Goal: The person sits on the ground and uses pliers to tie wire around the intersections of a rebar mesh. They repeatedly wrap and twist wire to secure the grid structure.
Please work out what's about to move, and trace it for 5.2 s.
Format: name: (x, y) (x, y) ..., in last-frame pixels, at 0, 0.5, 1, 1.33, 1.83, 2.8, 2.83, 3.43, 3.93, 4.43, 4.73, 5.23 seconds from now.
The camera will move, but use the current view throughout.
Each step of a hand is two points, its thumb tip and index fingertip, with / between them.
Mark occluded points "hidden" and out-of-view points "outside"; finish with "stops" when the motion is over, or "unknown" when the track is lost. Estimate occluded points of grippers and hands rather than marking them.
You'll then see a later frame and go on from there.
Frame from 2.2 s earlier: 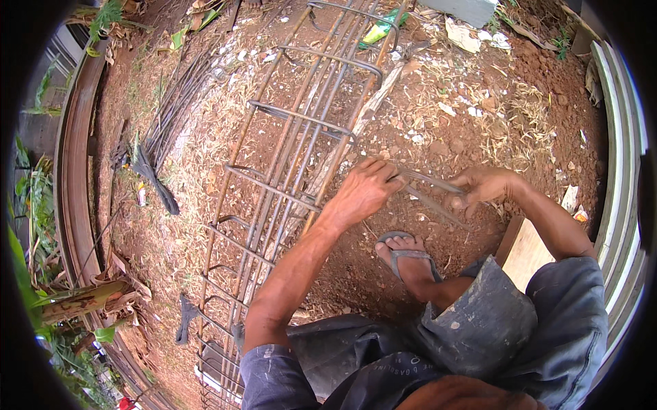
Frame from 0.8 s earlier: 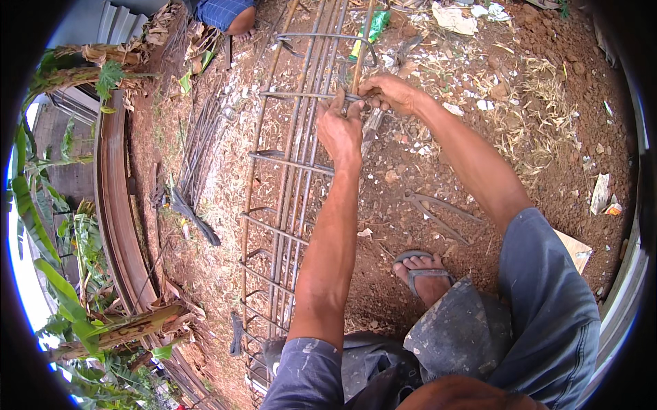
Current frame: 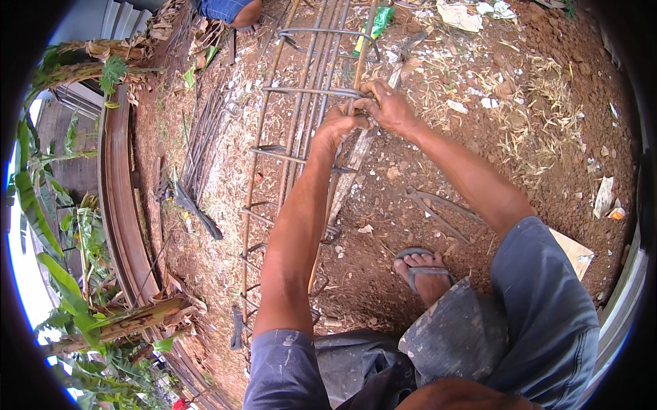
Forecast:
metal pliers: (438, 208) (438, 208) (438, 208) (438, 208) (438, 208) (438, 208) (438, 208) (436, 199) (456, 195) (475, 230) (481, 200) (389, 66)
thin tie wire: (355, 104) (355, 102) (347, 103) (346, 101) (363, 101) (378, 91) (376, 92) hidden hidden hidden hidden hidden
left hand: (364, 122)/(361, 103) (356, 112)/(350, 109) (343, 116)/(337, 108) (338, 107)/(335, 104) (358, 106)/(351, 104) (362, 97)/(356, 97) (361, 97)/(353, 97) (314, 143)/(301, 131) (220, 217)/(217, 209) (269, 371)/(272, 369) (277, 346)/(282, 342) (386, 111)/(396, 110)
right hand: (353, 103)/(361, 88) (354, 102)/(358, 91) (353, 104)/(359, 96) (355, 107)/(362, 101) (362, 100)/(369, 102) (392, 88)/(394, 100) (397, 84)/(396, 96) (455, 220)/(454, 188) (474, 211)/(472, 186) (485, 246)/(492, 228) (500, 220)/(486, 192) (434, 56)/(388, 60)

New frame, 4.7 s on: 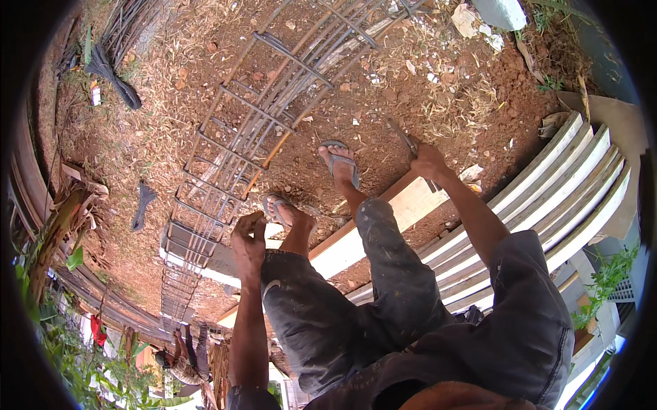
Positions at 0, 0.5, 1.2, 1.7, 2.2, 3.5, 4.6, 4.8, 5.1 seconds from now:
metal pliers: (409, 143) (418, 56) (421, 79) (384, 67) (377, 78) (367, 82) (415, 73) stops
left hand: (262, 217)/(260, 212) (384, 65)/(387, 65) (405, 49)/(410, 58) (392, 60)/(397, 69) (398, 67)/(384, 67) (385, 71)/(378, 88) (390, 119)/(381, 118) (336, 158)/(334, 158) (339, 207)/(340, 207)
right hand: (413, 157)/(409, 137) (439, 63)/(411, 39) (411, 76)/(414, 85) (410, 107)/(414, 97) (386, 92)/(388, 82) (384, 126)/(382, 129) (415, 91)/(409, 87) (409, 98)/(402, 93) (365, 127)/(358, 126)

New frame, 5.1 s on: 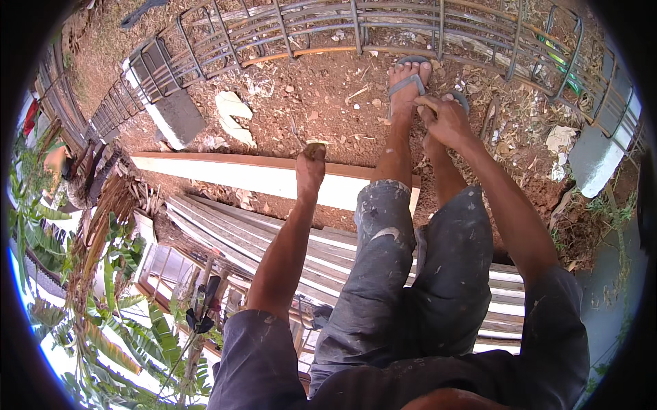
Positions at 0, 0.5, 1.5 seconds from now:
left hand: (323, 148)/(322, 149) (383, 145)/(386, 145) (517, 122)/(521, 116)
right hand: (419, 114)/(413, 105) (401, 46)/(397, 34) (502, 159)/(501, 150)

